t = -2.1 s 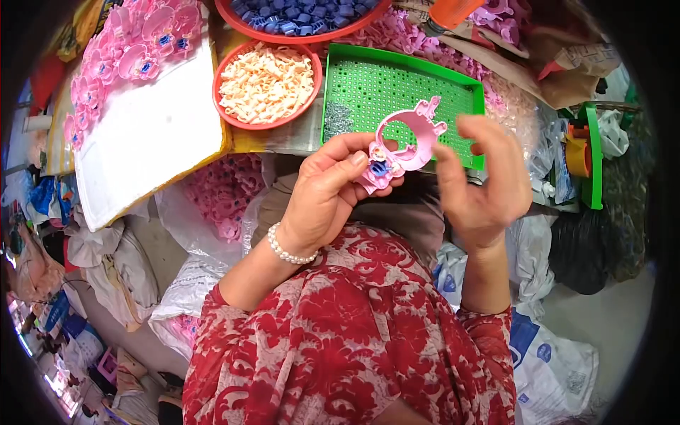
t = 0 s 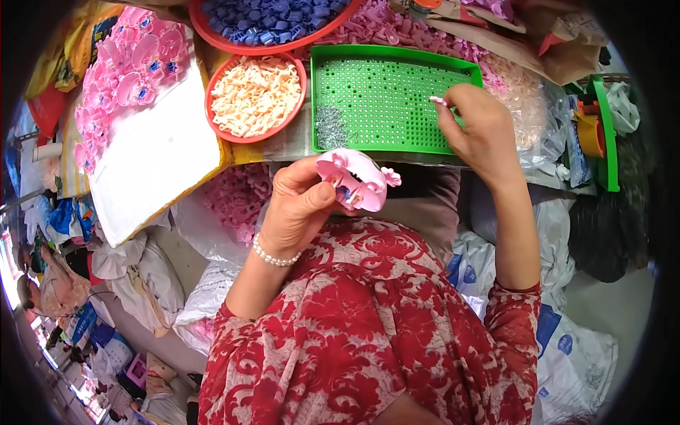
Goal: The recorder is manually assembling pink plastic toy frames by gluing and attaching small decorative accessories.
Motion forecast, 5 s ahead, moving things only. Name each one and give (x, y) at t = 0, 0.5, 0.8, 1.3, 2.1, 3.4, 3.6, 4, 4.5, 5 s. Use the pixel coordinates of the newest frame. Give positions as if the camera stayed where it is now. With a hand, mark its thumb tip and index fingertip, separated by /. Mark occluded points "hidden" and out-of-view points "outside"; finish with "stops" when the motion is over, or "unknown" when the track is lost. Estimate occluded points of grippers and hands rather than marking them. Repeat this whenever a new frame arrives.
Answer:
pink bear-shaped toy frame: (354, 178) (319, 237) (317, 245) (329, 238) (344, 244) (394, 208) (394, 195) (397, 178) (392, 174) (377, 176)
small pink toy arm piece: (438, 101) (419, 167) (385, 189) (373, 198) (377, 213) (397, 178) (394, 167) hidden hidden hidden
left hand: (334, 186)/(345, 153) (291, 213)/(337, 199) (325, 221)/(347, 200) (325, 221)/(348, 198) (344, 213)/(354, 221) (376, 208)/(390, 181) (376, 198)/(382, 172) (379, 187)/(378, 163) (382, 202)/(377, 167) (377, 200)/(367, 162)
right hand: (448, 109)/(449, 103) (422, 157)/(413, 154) (389, 195)/(392, 183) (369, 206)/(384, 192) (380, 234)/(392, 217) (409, 196)/(412, 185) (424, 203)/(444, 158) (378, 220)/(415, 158) (391, 199)/(405, 152) (379, 210)/(389, 163)

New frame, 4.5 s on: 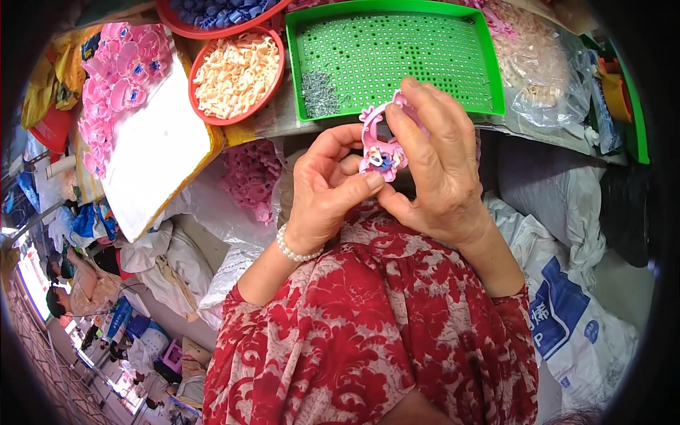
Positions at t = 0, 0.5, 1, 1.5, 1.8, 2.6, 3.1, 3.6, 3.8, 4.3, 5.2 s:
pink bear-shaped toy frame: (389, 138) (372, 142) (372, 144) (360, 134) (351, 122) (325, 119) (339, 103) (370, 114) (375, 119) (376, 114) (400, 101)
left hand: (379, 170)/(373, 131) (376, 169)/(362, 127) (374, 172)/(360, 125) (364, 159)/(355, 118) (339, 150)/(330, 108) (303, 134)/(304, 97) (325, 126)/(330, 92) (347, 128)/(350, 97) (350, 131)/(355, 101) (354, 130)/(358, 100) (386, 122)/(369, 81)
right hand: (393, 167)/(395, 109) (380, 179)/(377, 125) (377, 181)/(379, 129) (366, 170)/(365, 112) (355, 143)/(355, 54) outside outside outside outside outside unknown

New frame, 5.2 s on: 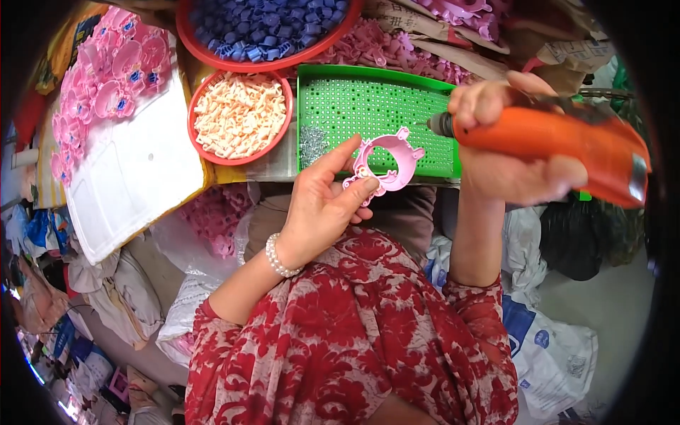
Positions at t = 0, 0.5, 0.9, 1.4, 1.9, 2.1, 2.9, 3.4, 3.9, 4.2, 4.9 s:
pink bear-shaped toy frame: (385, 166) (381, 169) (377, 175) (373, 176) (389, 175) (388, 173) (368, 170) (362, 172) (357, 172) (361, 196) (214, 214)
orange electric screwdriver: (552, 143) (508, 220) (502, 227) (487, 229) (516, 232) (528, 235) (522, 199) (519, 198) (511, 184) (504, 182) (497, 159)
left hand: (374, 184)/(359, 142) (378, 190)/(364, 151) (376, 195)/(363, 156) (376, 193)/(363, 158) (382, 195)/(377, 165) (375, 193)/(365, 156) (366, 197)/(353, 154) (356, 207)/(347, 157) (355, 209)/(341, 158) (353, 229)/(345, 177) (221, 233)/(205, 213)
right hand: (586, 194)/(517, 69) (533, 284)/(476, 148) (528, 291)/(469, 156) (513, 283)/(441, 159) (548, 306)/(508, 154) (562, 318)/(542, 168) (551, 253)/(479, 127) (540, 244)/(463, 132) (534, 232)/(458, 124) (544, 227)/(477, 119) (519, 196)/(449, 104)

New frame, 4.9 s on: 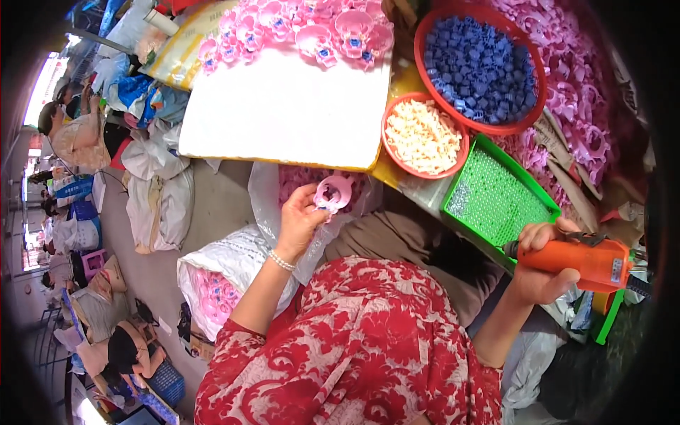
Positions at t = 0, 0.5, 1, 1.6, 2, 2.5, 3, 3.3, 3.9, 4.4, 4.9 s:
orange electric screwdriver: (574, 260) (573, 252) (572, 254) (576, 255) (572, 247) (576, 262) (601, 243) (588, 235) (576, 224) (577, 223) (596, 282)
pink bear-shaped toy frame: (316, 45) (316, 45) (315, 43) (304, 51) (324, 58) (341, 68) (373, 101) (477, 229) (488, 244) (495, 234) (499, 226)
left hand: (328, 212)/(323, 187) (290, 167)/(284, 160) (323, 47)/(309, 66) (310, 54)/(297, 67) (318, 72)/(303, 66) (330, 77)/(325, 58) (358, 115)/(363, 97) (449, 251)/(461, 224) (467, 268)/(477, 240) (476, 261)/(483, 236) (481, 254)/(487, 228)
right hand: (578, 286)/(562, 215) (573, 274)/(556, 212) (568, 273)/(557, 217) (570, 271)/(560, 221) (566, 262)/(554, 214) (567, 275)/(561, 225) (593, 253)/(581, 207) (582, 246)/(570, 201) (567, 222)/(560, 196) (573, 227)/(561, 193) (598, 315)/(594, 226)

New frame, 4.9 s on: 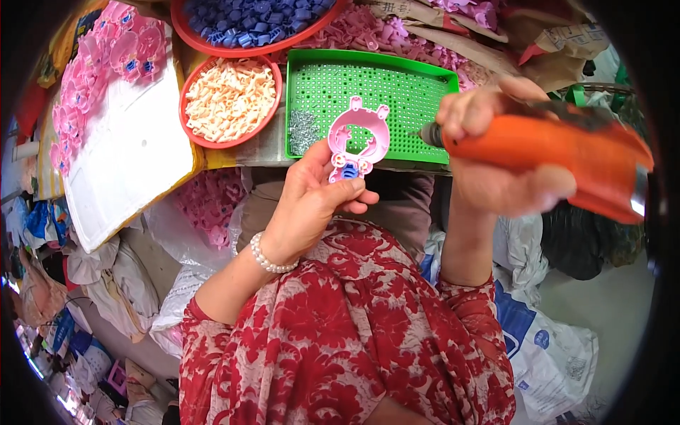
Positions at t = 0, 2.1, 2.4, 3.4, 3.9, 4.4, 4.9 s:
orange electric screwdriver: (547, 151) (469, 80) (470, 78) (493, 213) (480, 213) (522, 206) (526, 174)
pink bear-shaped toy frame: (357, 140) (347, 160) (348, 161) (362, 162) (360, 162) (365, 171) (217, 191)
left hand: (363, 181)/(360, 145) (346, 197)/(343, 158) (346, 197)/(343, 157) (368, 193)/(368, 165) (372, 195)/(371, 174) (360, 201)/(358, 166) (225, 212)/(212, 199)
right hand: (572, 200)/(500, 69) (461, 88)/(428, 56) (460, 89)/(429, 56) (522, 274)/(440, 128) (492, 276)/(414, 144) (549, 274)/(489, 121) (558, 217)/(496, 102)

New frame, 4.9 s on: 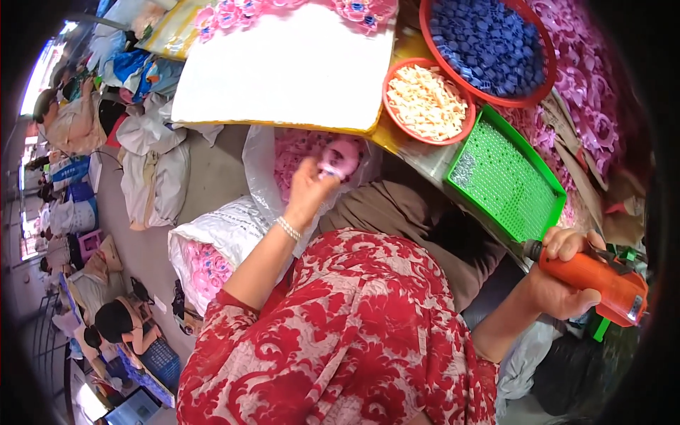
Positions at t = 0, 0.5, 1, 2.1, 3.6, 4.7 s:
orange electric screwdriver: (590, 279) (583, 264) (580, 279) (591, 258) (584, 206) (580, 284)
pink bear-shaped toy frame: (357, 5) (357, 5) outside (437, 89) (472, 228) (496, 207)
left hand: (335, 181)/(328, 162) (295, 134)/(290, 118) (367, 0)/(333, 4) (429, 113)/(432, 81) (461, 250)/(471, 229) (481, 232)/(488, 210)
right hand: (595, 314)/(594, 229) (584, 286)/(576, 218) (572, 299)/(572, 236) (582, 273)/(576, 215) (578, 208)/(566, 171) (578, 341)/(589, 224)

